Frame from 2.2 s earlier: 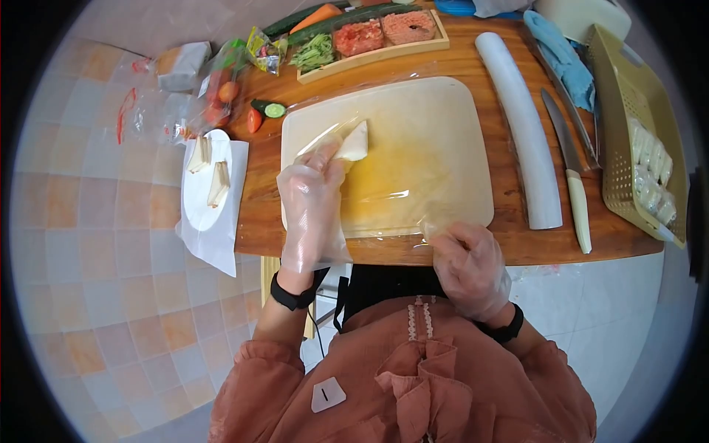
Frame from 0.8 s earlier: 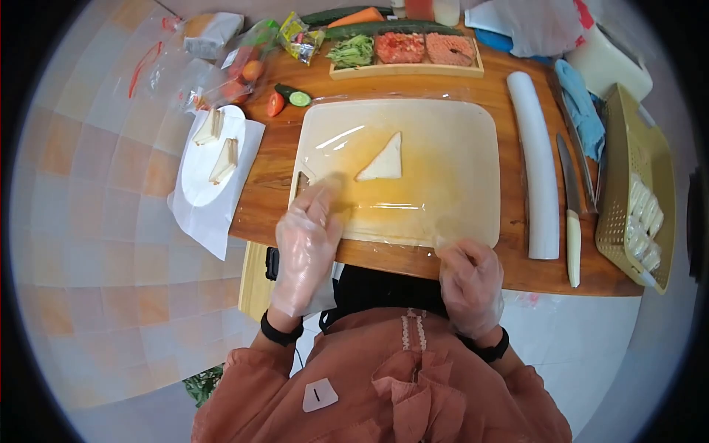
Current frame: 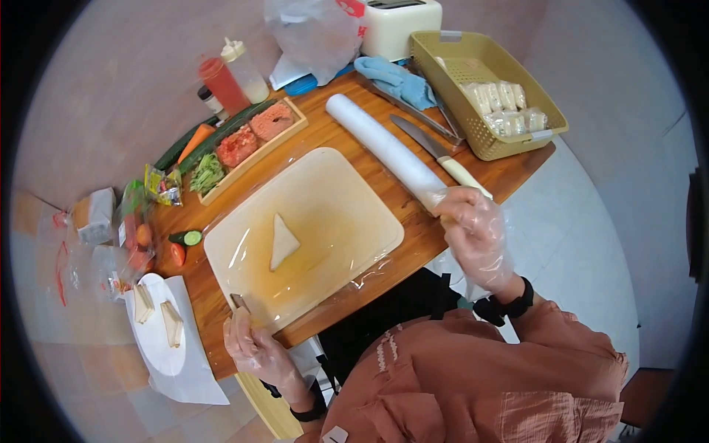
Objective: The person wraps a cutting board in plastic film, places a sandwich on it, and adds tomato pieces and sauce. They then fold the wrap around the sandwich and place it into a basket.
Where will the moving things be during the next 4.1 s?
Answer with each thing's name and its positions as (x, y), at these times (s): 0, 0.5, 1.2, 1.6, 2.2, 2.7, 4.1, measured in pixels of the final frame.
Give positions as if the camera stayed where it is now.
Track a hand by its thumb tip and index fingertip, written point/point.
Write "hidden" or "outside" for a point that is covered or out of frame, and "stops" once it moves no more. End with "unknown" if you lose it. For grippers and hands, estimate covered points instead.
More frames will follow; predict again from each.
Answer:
left hand: (251, 331)/(242, 315) (229, 326)/(221, 316) (233, 320)/(230, 314) (234, 318)/(231, 313) stops
right hand: (451, 220)/(436, 207) (418, 217)/(414, 200) (422, 215)/(420, 203) (424, 215)/(420, 205) (425, 216)/(419, 201) (422, 216)/(415, 204) (424, 210)/(414, 200)

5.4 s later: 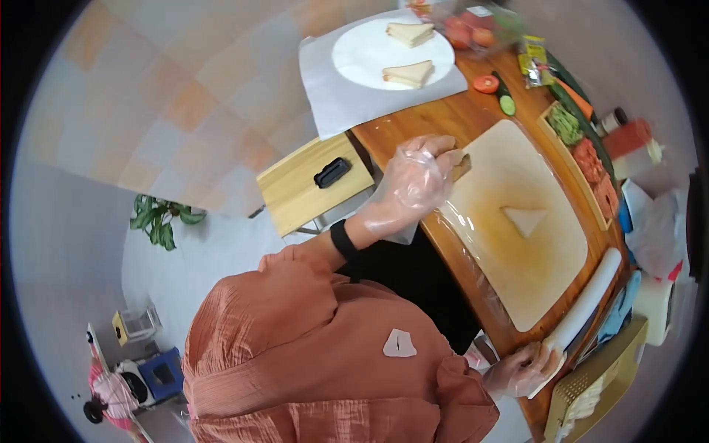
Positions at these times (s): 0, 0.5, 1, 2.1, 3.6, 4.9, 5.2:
small metal spoon: hidden hidden (634, 222) (623, 204) (620, 210) (549, 217) (548, 216)
left hand: (454, 170)/(457, 159) (478, 303)/(504, 306) (480, 230)/(503, 227) (473, 225)/(495, 220) (477, 224)/(502, 220) (479, 226)/(494, 216) (480, 226)/(495, 216)
right hand: (542, 349)/(549, 344) (533, 351)/(548, 346) (583, 347)/(600, 340) (631, 203)/(624, 211) (629, 211)/(628, 212) (569, 213)/(558, 229) (566, 211)/(555, 226)

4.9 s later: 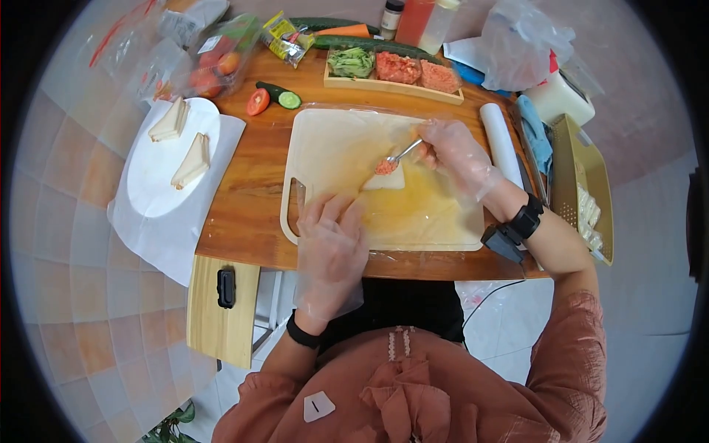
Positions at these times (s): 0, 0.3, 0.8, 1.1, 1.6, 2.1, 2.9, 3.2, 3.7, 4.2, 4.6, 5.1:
small metal spoon: (404, 153) (403, 154) (404, 153) (405, 153) (406, 153) (407, 152) (410, 152) (410, 153) (410, 152) (412, 150) (416, 147) (460, 92)
right hand: (419, 129)/(422, 150) (414, 131)/(417, 151) (418, 131)/(416, 144) (422, 132)/(418, 143) (426, 134)/(422, 144) (430, 133)/(422, 141) (435, 137)/(426, 143) (434, 139)/(425, 144) (436, 136)/(426, 143) (436, 142)/(426, 145) (439, 134)/(430, 141) (486, 92)/(474, 102)

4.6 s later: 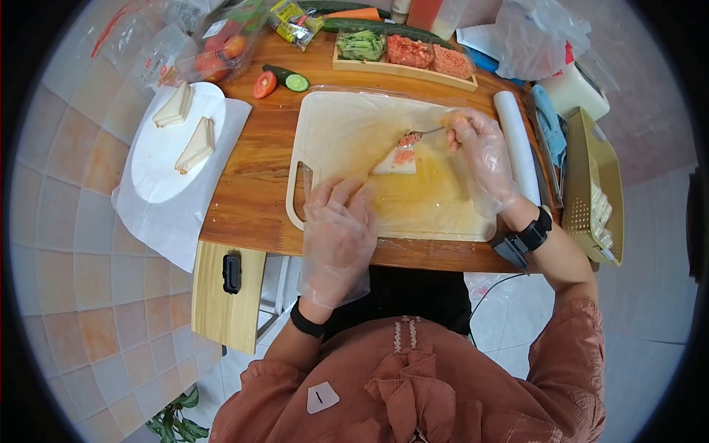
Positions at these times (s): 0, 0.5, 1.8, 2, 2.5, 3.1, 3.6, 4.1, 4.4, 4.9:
small metal spoon: (428, 132) (473, 79) (476, 62) (476, 60) (473, 113) (465, 162) (457, 158) (450, 148) (446, 146) (444, 146)
right hand: (452, 120)/(442, 126) (501, 79)/(489, 88) (474, 91)/(468, 65) (481, 76)/(486, 61) (508, 99)/(497, 105) (486, 138)/(483, 147) (480, 136)/(473, 144) (473, 125)/(468, 140) (467, 123)/(465, 139) (467, 125)/(464, 136)

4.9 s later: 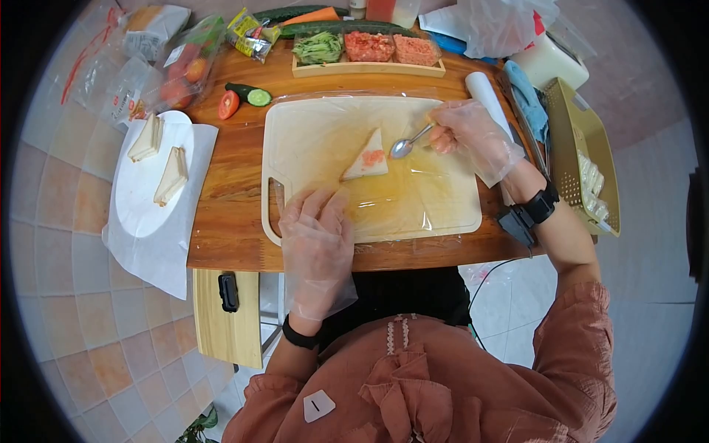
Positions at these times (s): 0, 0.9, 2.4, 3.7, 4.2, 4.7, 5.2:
small metal spoon: (413, 140) (411, 141) (413, 141) (409, 147) (413, 147) (406, 125) (391, 138)
right hand: (435, 114)/(433, 126) (430, 115)/(429, 129) (431, 115)/(428, 132) (427, 122)/(426, 137) (433, 121)/(429, 136) (432, 108)/(424, 123) (418, 151)/(414, 137)

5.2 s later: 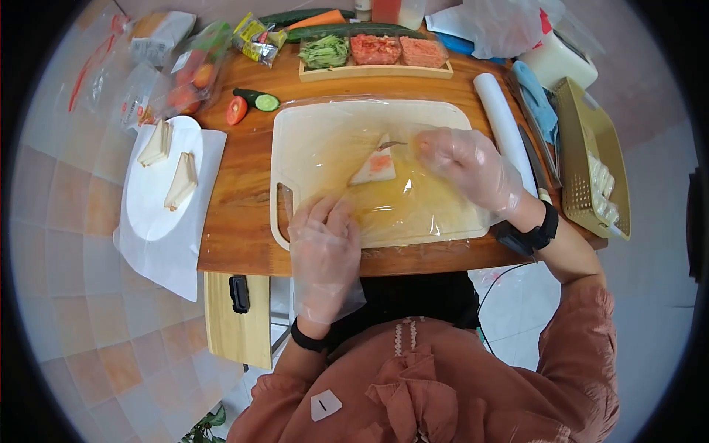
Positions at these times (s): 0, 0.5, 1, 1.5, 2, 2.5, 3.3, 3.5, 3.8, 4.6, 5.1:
small metal spoon: (399, 143) (405, 139) (421, 143) (421, 148) (422, 153) (423, 144) (400, 139) stops
right hand: (426, 156)/(422, 142) (431, 155)/(428, 138) (442, 128)/(441, 147) (439, 131)/(439, 149) (439, 133)/(437, 149) (447, 128)/(442, 140) (429, 145)/(427, 141) (429, 146)/(425, 143) (431, 154)/(428, 143) (427, 165)/(418, 144) (430, 170)/(420, 150)

